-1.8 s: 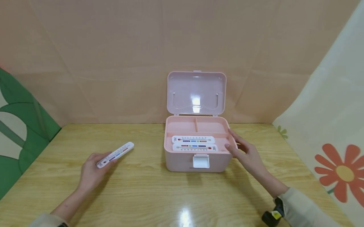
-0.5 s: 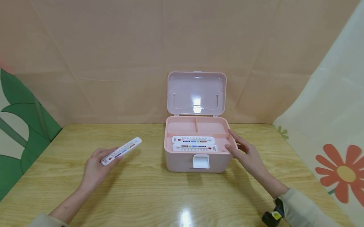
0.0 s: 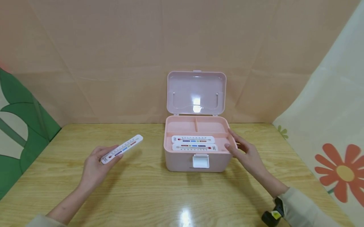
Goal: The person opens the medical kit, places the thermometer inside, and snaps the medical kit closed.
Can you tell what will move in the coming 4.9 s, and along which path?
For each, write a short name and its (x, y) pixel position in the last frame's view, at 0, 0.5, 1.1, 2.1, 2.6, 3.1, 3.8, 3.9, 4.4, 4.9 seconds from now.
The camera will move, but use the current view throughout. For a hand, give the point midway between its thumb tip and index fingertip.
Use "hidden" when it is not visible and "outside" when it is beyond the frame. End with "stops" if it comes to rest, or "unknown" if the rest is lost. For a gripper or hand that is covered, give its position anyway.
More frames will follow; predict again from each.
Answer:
white thermometer: (122, 149) (123, 148) (126, 146) (134, 144) (141, 143) (145, 142) (155, 140) (156, 140) (161, 139) (168, 137)
left hand: (126, 151) (127, 150) (130, 148) (138, 146) (145, 145) (149, 144) (156, 141) (157, 140) (163, 139) (169, 138)

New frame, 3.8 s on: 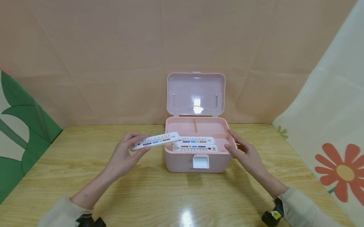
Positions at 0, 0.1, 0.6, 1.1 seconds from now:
white thermometer: (155, 141) (156, 141) (161, 140) (168, 138)
left hand: (156, 142) (158, 141) (163, 140) (169, 138)

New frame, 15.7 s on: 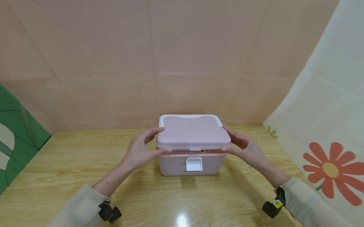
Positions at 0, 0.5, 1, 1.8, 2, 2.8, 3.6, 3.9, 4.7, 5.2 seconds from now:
left hand: (174, 139) (174, 142) (174, 143) (174, 144) (174, 144) (175, 145) (175, 145) (178, 146) (188, 158) (191, 161)

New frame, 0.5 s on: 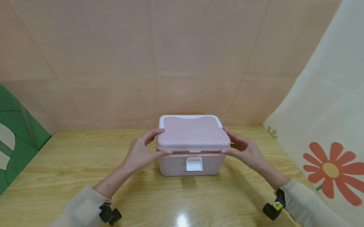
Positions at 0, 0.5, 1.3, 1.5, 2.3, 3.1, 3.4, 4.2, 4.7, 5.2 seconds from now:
left hand: (174, 142) (174, 143) (174, 144) (175, 144) (175, 145) (175, 145) (178, 146) (188, 158) (191, 161) (192, 165)

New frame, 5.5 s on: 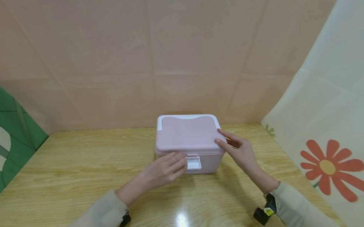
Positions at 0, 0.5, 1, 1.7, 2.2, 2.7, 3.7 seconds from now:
left hand: (191, 164) (193, 166) (194, 163) (193, 160) (198, 160) (200, 158) (197, 157)

